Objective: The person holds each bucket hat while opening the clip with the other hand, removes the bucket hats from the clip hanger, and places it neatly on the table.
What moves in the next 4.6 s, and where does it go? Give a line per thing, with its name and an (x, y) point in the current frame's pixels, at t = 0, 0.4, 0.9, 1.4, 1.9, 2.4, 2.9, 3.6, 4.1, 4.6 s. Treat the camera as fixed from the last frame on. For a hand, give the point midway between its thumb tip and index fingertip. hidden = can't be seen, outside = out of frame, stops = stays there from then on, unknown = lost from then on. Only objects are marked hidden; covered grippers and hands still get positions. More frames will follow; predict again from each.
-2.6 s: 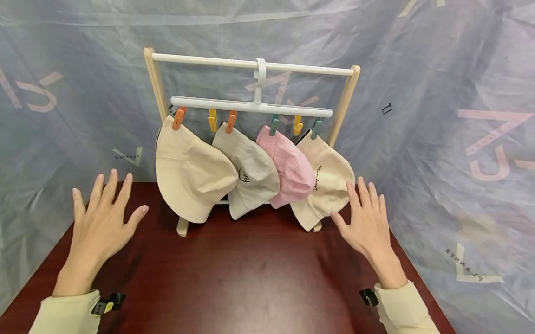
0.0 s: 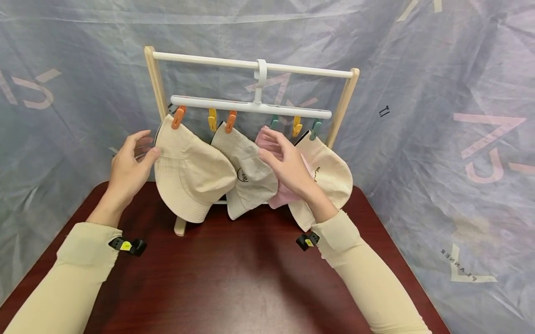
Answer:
left hand: (152, 137) (155, 136) (160, 135) (158, 138) (158, 141) (159, 142) stops
right hand: (260, 139) (250, 137) (239, 133) (226, 132) (212, 131) (197, 128) (190, 126) (184, 117) (180, 116) (178, 114)

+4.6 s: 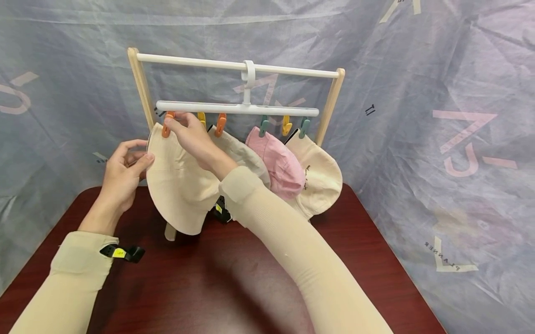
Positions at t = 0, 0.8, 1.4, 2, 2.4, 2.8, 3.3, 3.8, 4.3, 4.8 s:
plain cream bucket hat: (181, 181) (179, 182) (178, 182) (178, 183) (177, 184) (176, 184) stops
left hand: (150, 147) (150, 148) (150, 149) (149, 150) (149, 150) (148, 152) (142, 156) (140, 160) (136, 163) (136, 163)

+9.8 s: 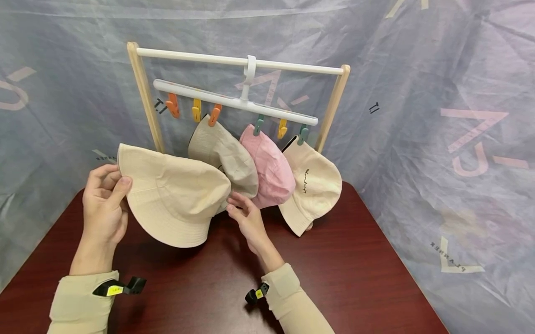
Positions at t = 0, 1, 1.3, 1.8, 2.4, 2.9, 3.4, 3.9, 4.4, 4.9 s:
plain cream bucket hat: (172, 194) (170, 194) (171, 195) (172, 195) (171, 195) (170, 196) (166, 197) (160, 200) (152, 207) (139, 214)
left hand: (123, 171) (120, 171) (118, 170) (116, 170) (113, 172) (110, 176) (106, 181) (100, 187) (89, 199) (72, 213)
right hand: (229, 201) (216, 213) (214, 215) (216, 215) (217, 213) (217, 213) (216, 213) (212, 213) (206, 214) (194, 214)

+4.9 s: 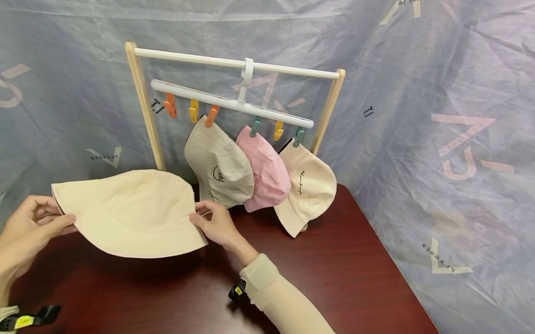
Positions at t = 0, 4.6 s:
plain cream bucket hat: (134, 213) (90, 261)
right hand: (190, 214) (190, 201)

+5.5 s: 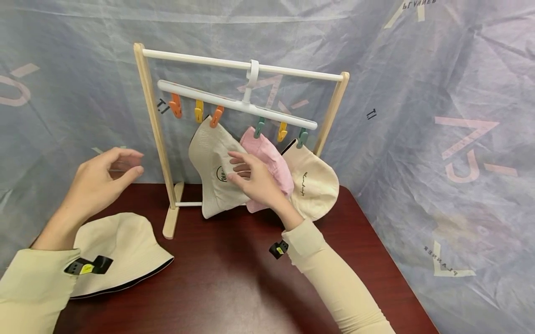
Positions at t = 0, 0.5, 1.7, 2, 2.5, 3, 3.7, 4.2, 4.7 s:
left hand: (142, 162) (177, 147) (196, 131) (198, 131) (199, 133) (200, 134) stops
right hand: (229, 164) (238, 155) (243, 144) (242, 142) (239, 135) (231, 121) (223, 113) stops

